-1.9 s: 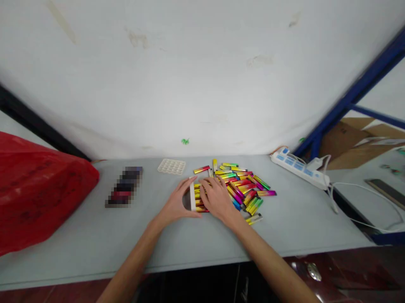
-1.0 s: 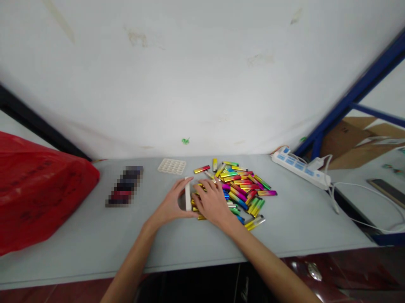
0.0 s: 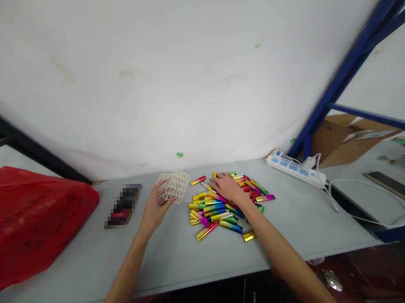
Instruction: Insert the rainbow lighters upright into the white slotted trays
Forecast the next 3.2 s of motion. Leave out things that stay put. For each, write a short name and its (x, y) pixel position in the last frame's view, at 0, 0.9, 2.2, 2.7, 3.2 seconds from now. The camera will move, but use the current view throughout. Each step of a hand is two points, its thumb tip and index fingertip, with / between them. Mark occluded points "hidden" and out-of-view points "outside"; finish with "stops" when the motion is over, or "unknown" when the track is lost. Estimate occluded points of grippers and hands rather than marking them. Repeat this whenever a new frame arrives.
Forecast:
white slotted tray: (177, 186) (206, 170) stops
white slotted tray: (163, 178) (168, 185) (204, 244) (211, 233) (212, 228)
gold lighter: hidden (221, 172) (213, 162) (226, 163) (217, 181)
left hand: (177, 196)/(167, 181) (167, 190)/(167, 184) (204, 258)/(199, 233) (214, 248)/(206, 220) (214, 241)/(206, 216)
right hand: (211, 183)/(210, 181) (222, 178)/(218, 177) (215, 166)/(210, 164) (223, 166)/(222, 161) (215, 181)/(216, 187)

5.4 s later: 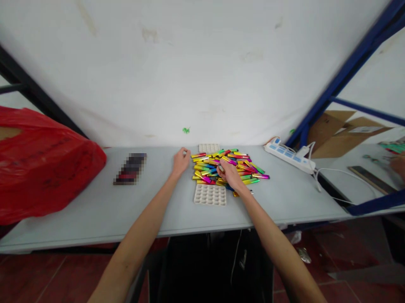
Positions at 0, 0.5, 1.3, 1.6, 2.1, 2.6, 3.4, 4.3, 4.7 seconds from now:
white slotted tray: (210, 194) (210, 194) (209, 195) (209, 194) (187, 190) (188, 170) (176, 170) (204, 170) (207, 170)
gold lighter: (221, 167) (201, 179) (201, 182) (201, 181) (177, 179) (179, 160) (168, 159) (196, 160) (197, 161)
left hand: (190, 151)/(191, 154) (190, 151)/(190, 155) (191, 152)/(191, 156) (191, 152)/(191, 156) (167, 149)/(170, 152) (168, 148)/(172, 154) (148, 148)/(156, 152) (191, 155)/(193, 162) (195, 160)/(197, 164)
right hand: (220, 158)/(218, 172) (201, 176)/(203, 173) (199, 186)/(200, 181) (199, 185)/(197, 180) (174, 182)/(173, 177) (177, 162)/(177, 160) (167, 162)/(167, 159) (195, 161)/(194, 159) (198, 162)/(196, 157)

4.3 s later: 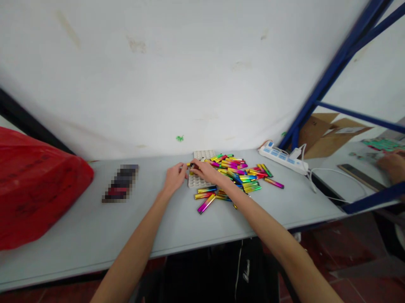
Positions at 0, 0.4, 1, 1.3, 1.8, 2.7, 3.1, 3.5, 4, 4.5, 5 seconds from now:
magenta and gold lighter: (206, 205) (206, 205) (203, 204) (208, 162) (208, 167) (201, 169) (195, 170) stops
left hand: (187, 165)/(188, 171) (191, 169)/(193, 174) (196, 180)/(195, 177) (197, 176)/(194, 177) (189, 172)/(194, 170) (188, 170)/(193, 170) (189, 168)/(194, 170) (188, 168)/(193, 171) (197, 175)/(195, 172) stops
right hand: (191, 170)/(189, 168) (193, 172)/(191, 166) (202, 208)/(199, 204) (204, 166)/(206, 164) (202, 164)/(209, 172) (197, 170)/(201, 175) (193, 174)/(195, 171) (212, 168)/(212, 168) (217, 167)/(216, 165) (219, 162)/(219, 159) (211, 158)/(212, 164)

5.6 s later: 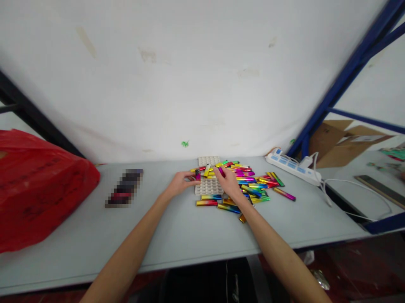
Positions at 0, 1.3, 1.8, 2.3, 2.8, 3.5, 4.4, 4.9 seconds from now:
magenta and gold lighter: (221, 172) (199, 178) (199, 178) (199, 178) (198, 179) (199, 179) hidden hidden
silver and gold lighter: hidden hidden (208, 170) (210, 165) (219, 173) (219, 176) (204, 181) (199, 184)
left hand: (203, 182)/(200, 180) (190, 166)/(198, 180) (202, 185)/(201, 180) (202, 185)/(200, 182) (203, 185)/(200, 181) (203, 185)/(200, 181) (189, 166)/(201, 178) (189, 165)/(200, 178)
right hand: (215, 168)/(220, 177) (196, 184)/(203, 186) (218, 169)/(213, 164) (210, 168)/(207, 166) (220, 165)/(220, 166) (211, 174)/(219, 182) (201, 183)/(204, 185) (196, 187)/(198, 184)

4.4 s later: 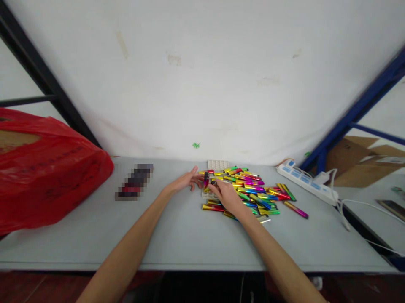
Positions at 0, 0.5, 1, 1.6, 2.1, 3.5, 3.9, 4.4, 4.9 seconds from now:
green and gold lighter: hidden hidden hidden (237, 171) (234, 168) (232, 180) (224, 181) (209, 190) (205, 191)
left hand: (198, 168)/(208, 181) (198, 167)/(207, 182) (205, 190)/(211, 180) (208, 192)/(209, 181) (208, 193)/(209, 184) (209, 193)/(209, 182) (209, 194)/(210, 182) (202, 172)/(208, 181) (203, 176)/(208, 182)
right hand: (208, 186)/(211, 189) (202, 189)/(205, 187) (229, 177)/(228, 176) (237, 172)/(234, 170) (235, 171)/(232, 171) (224, 175)/(228, 185) (219, 178)/(220, 185) (208, 190)/(213, 195) (217, 186)/(222, 192)

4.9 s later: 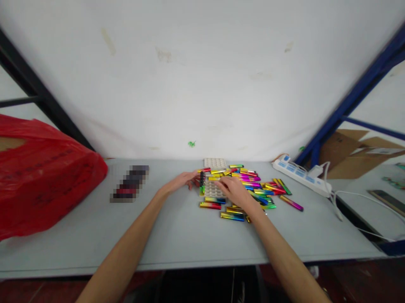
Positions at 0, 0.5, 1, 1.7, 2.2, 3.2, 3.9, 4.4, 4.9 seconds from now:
blue and gold lighter: (232, 217) (232, 217) (234, 208) (224, 166) (220, 176) (210, 177) stops
left hand: (200, 175)/(206, 180) (207, 196)/(209, 177) stops
right hand: (214, 183)/(219, 190) (229, 201)/(229, 202) (234, 212)/(229, 205) (225, 161)/(222, 166) (218, 166)/(220, 183) (209, 179)/(208, 175) (211, 178)/(210, 175) (209, 180)/(209, 176) (209, 212)/(210, 209)

